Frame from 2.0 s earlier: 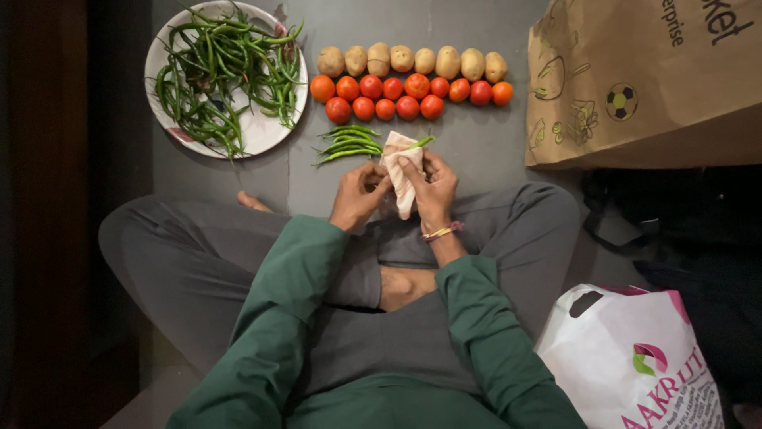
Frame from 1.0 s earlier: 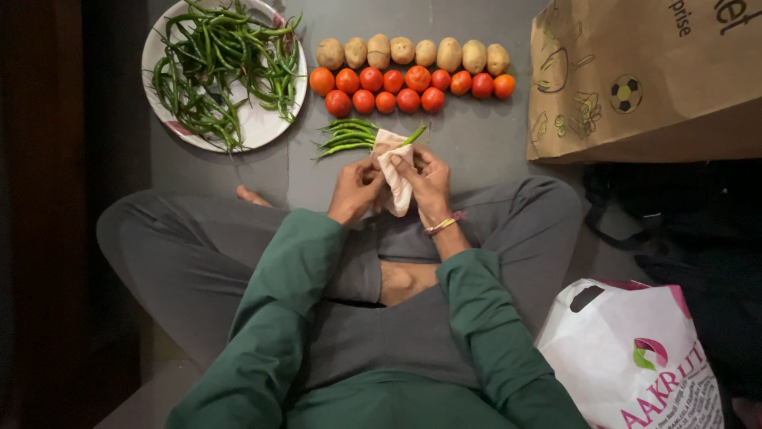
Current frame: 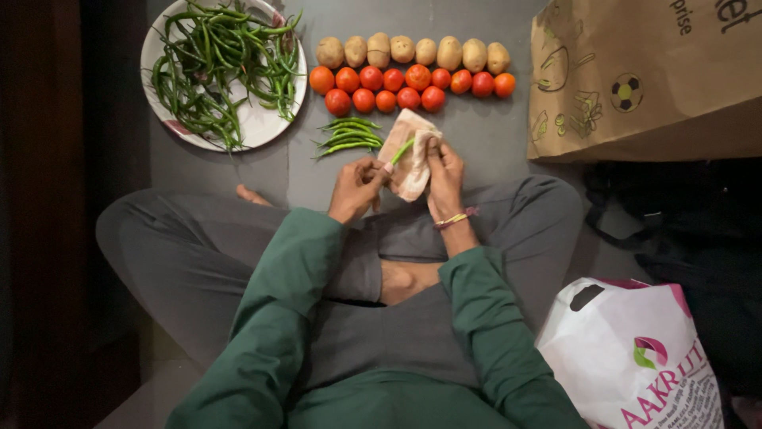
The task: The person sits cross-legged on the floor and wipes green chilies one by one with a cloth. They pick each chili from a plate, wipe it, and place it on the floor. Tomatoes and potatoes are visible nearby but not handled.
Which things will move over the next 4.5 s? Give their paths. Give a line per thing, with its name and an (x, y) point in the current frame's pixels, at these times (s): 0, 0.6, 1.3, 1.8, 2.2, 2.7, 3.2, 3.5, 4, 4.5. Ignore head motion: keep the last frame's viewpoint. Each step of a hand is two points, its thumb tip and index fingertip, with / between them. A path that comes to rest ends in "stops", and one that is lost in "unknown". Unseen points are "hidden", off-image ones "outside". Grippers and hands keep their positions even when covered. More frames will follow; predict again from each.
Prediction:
pale pink cloth: (411, 155) (398, 169) (426, 155) (428, 156) (409, 162) (396, 171) (409, 165) (416, 162) (424, 156) (436, 178)
green chili: (402, 151) (418, 140) (409, 164) (407, 155) (394, 136) (411, 133) (428, 136) (403, 166) (400, 162) (373, 137)
left hand: (389, 167)/(390, 173) (389, 173)/(391, 174) (401, 179)/(395, 185) (394, 174)/(388, 180) (379, 160)/(383, 167) (384, 170)/(387, 179) (396, 173)/(393, 181) (397, 175)/(395, 182) (386, 177)/(385, 185) (352, 149)/(346, 150)
right hand: (432, 139)/(421, 140) (400, 158)/(401, 146) (436, 141)/(441, 138) (446, 139)/(445, 138) (435, 145)/(420, 140) (394, 162)/(393, 156) (410, 150)/(412, 142) (419, 147)/(421, 141) (429, 154)/(438, 142) (455, 136)/(433, 143)

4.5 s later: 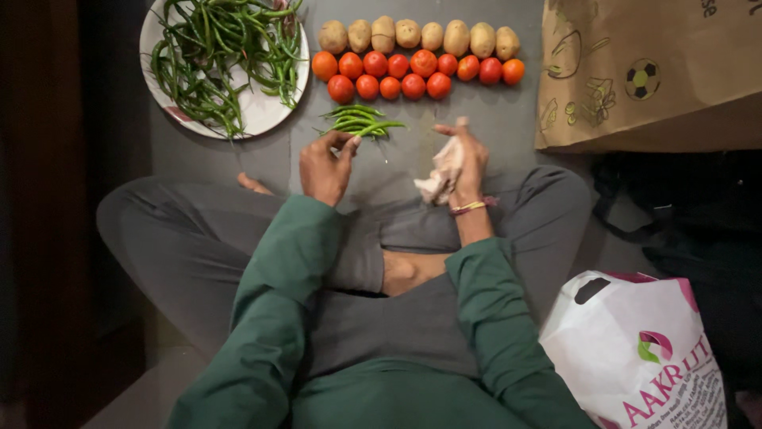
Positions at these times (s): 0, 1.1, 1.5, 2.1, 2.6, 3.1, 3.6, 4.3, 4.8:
pale pink cloth: (443, 169) (397, 171) (392, 174) (417, 163) (438, 186) (439, 180) (439, 184) (431, 162) (398, 168)
green chili: (379, 126) (362, 126) (358, 126) (358, 126) hidden hidden hidden hidden hidden
green chili: hidden hidden hidden hidden hidden hidden hidden (357, 121) (408, 143)
left hand: (357, 138)/(351, 139) (334, 130)/(334, 123) (332, 131)/(331, 126) (329, 108)/(314, 117) (288, 53)/(282, 56) (298, 45)/(281, 53) (266, 61)/(258, 71) (359, 147)/(362, 140) (393, 167)/(396, 166)
right hand: (463, 126)/(440, 133) (392, 130)/(393, 123) (384, 138)/(387, 128) (431, 126)/(416, 132) (474, 159)/(446, 151) (472, 152)/(448, 146) (471, 154)/(447, 150) (482, 146)/(436, 134) (405, 168)/(395, 155)

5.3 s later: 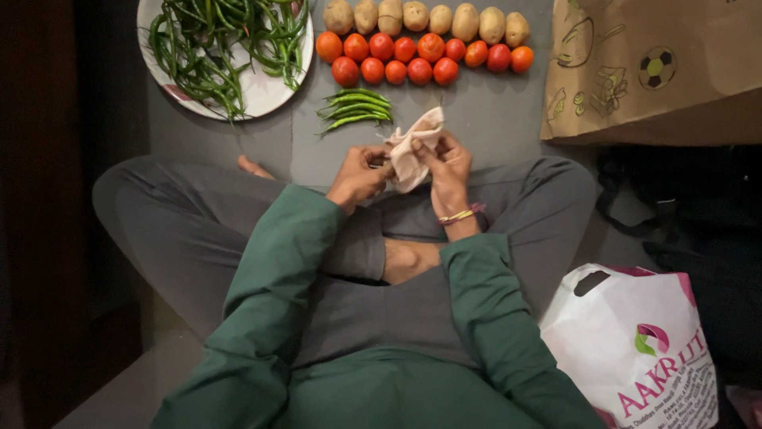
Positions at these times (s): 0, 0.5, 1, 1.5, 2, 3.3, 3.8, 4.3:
pale pink cloth: (413, 149) (430, 146) (424, 144) (407, 151) (414, 152) (420, 147) (442, 146) (447, 137)
green chili: (411, 129) (412, 130) (413, 131) (404, 120) hidden hidden (412, 156) (407, 126)
left hand: (398, 165)/(401, 165) (407, 165)/(408, 165) (392, 146)/(397, 154) (391, 163)/(402, 161) (396, 169)/(403, 166) (398, 164)/(397, 166) (406, 165)/(401, 171) (393, 151)/(392, 157)
right hand: (415, 144)/(419, 133) (435, 138)/(445, 127) (439, 133)/(435, 127) (414, 140)/(409, 134) (415, 139)/(422, 131) (425, 138)/(428, 129) (448, 130)/(453, 124) (468, 131)/(448, 115)

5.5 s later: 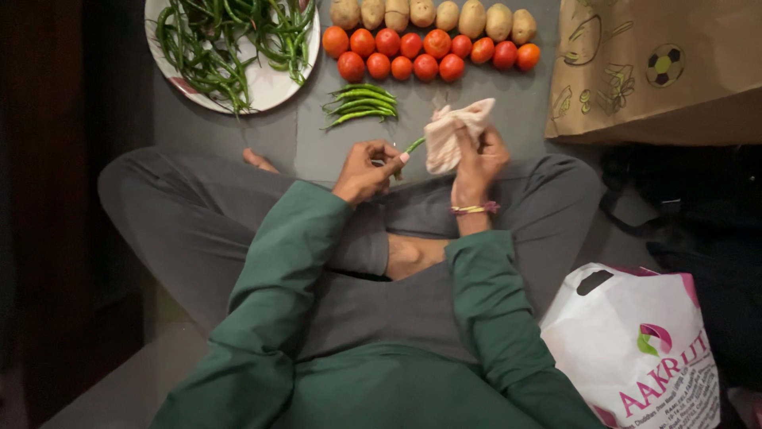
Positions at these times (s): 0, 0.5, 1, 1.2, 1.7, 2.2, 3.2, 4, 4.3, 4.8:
pale pink cloth: (452, 133) (455, 131) (423, 138) (426, 137) (436, 135) (470, 129) (414, 141) (429, 141) (457, 133) (412, 149)
green chili: (414, 145) (412, 122) hidden hidden hidden (408, 123) (396, 114) (404, 123) stops
left hand: (405, 157)/(400, 164) (397, 146)/(398, 154) (399, 155)/(400, 160) (401, 160)/(399, 164) (406, 156)/(402, 163) (393, 144)/(391, 151) (387, 139)/(391, 147) (400, 158)/(401, 161) (392, 145)/(391, 150) (396, 152)/(397, 156)
right hand: (458, 123)/(465, 123) (482, 122)/(459, 106) (421, 136)/(422, 118) (420, 132)/(426, 123) (434, 130)/(443, 122) (482, 120)/(481, 109) (418, 136)/(409, 130) (426, 135)/(435, 125) (462, 125)/(464, 115) (409, 141)/(404, 130)

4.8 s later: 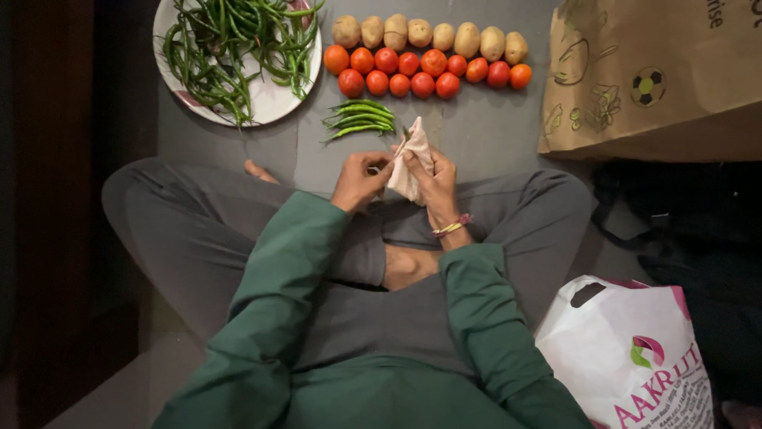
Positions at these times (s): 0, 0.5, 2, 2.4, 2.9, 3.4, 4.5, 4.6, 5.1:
pale pink cloth: (410, 161) (408, 157) (410, 153) (420, 148) (431, 142) (402, 157) (419, 148) (407, 158) (399, 159)
green chili: (406, 135) (387, 139) (390, 141) (392, 135) (393, 151) hidden (406, 163) (411, 173) (405, 194)
left hand: (395, 165)/(395, 168) (396, 148)/(382, 124) (378, 144)/(381, 134) (369, 138)/(371, 131) (380, 148)/(383, 143) (385, 154)/(388, 143) (385, 151)/(386, 142) (392, 159)/(394, 147) (387, 155)/(387, 147)
right hand: (407, 153)/(403, 143) (405, 157)/(412, 141) (407, 155)/(416, 147) (417, 152)/(426, 144) (445, 138)/(433, 137) (401, 160)/(405, 152) (433, 143)/(426, 155) (420, 149)/(411, 162) (393, 163)/(393, 158)

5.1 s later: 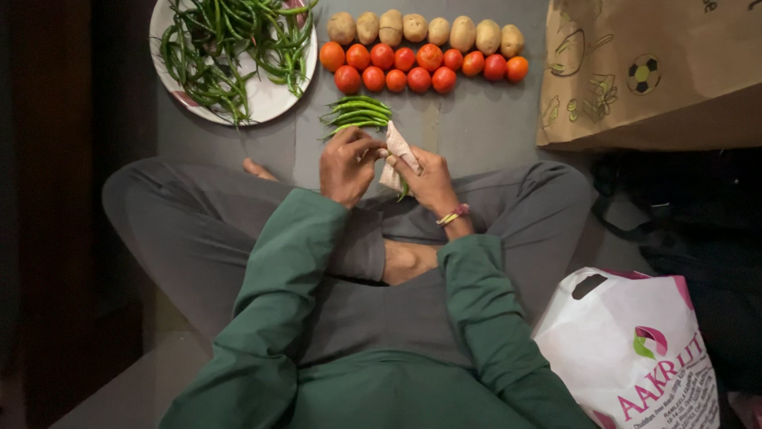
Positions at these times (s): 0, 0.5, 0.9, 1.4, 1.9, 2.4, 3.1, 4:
pale pink cloth: (396, 156) (400, 157) (418, 142) (395, 159) (398, 163) (408, 154) (401, 159) (391, 178)
green chili: (402, 191) (382, 145) (373, 130) (363, 125) (354, 120) (345, 116) hidden (359, 134)
left hand: (383, 151)/(383, 144) (367, 137)/(364, 130) (344, 124)/(338, 119) (381, 149)/(384, 140) (380, 148)/(380, 139) (322, 117)/(322, 122) (386, 151)/(377, 141) (342, 120)/(340, 122)
right hand: (390, 160)/(390, 155) (391, 159)/(392, 156) (419, 140)/(424, 136) (391, 160)/(399, 149) (391, 158)/(397, 157) (405, 148)/(412, 150) (396, 151)/(400, 150) (379, 173)/(382, 177)

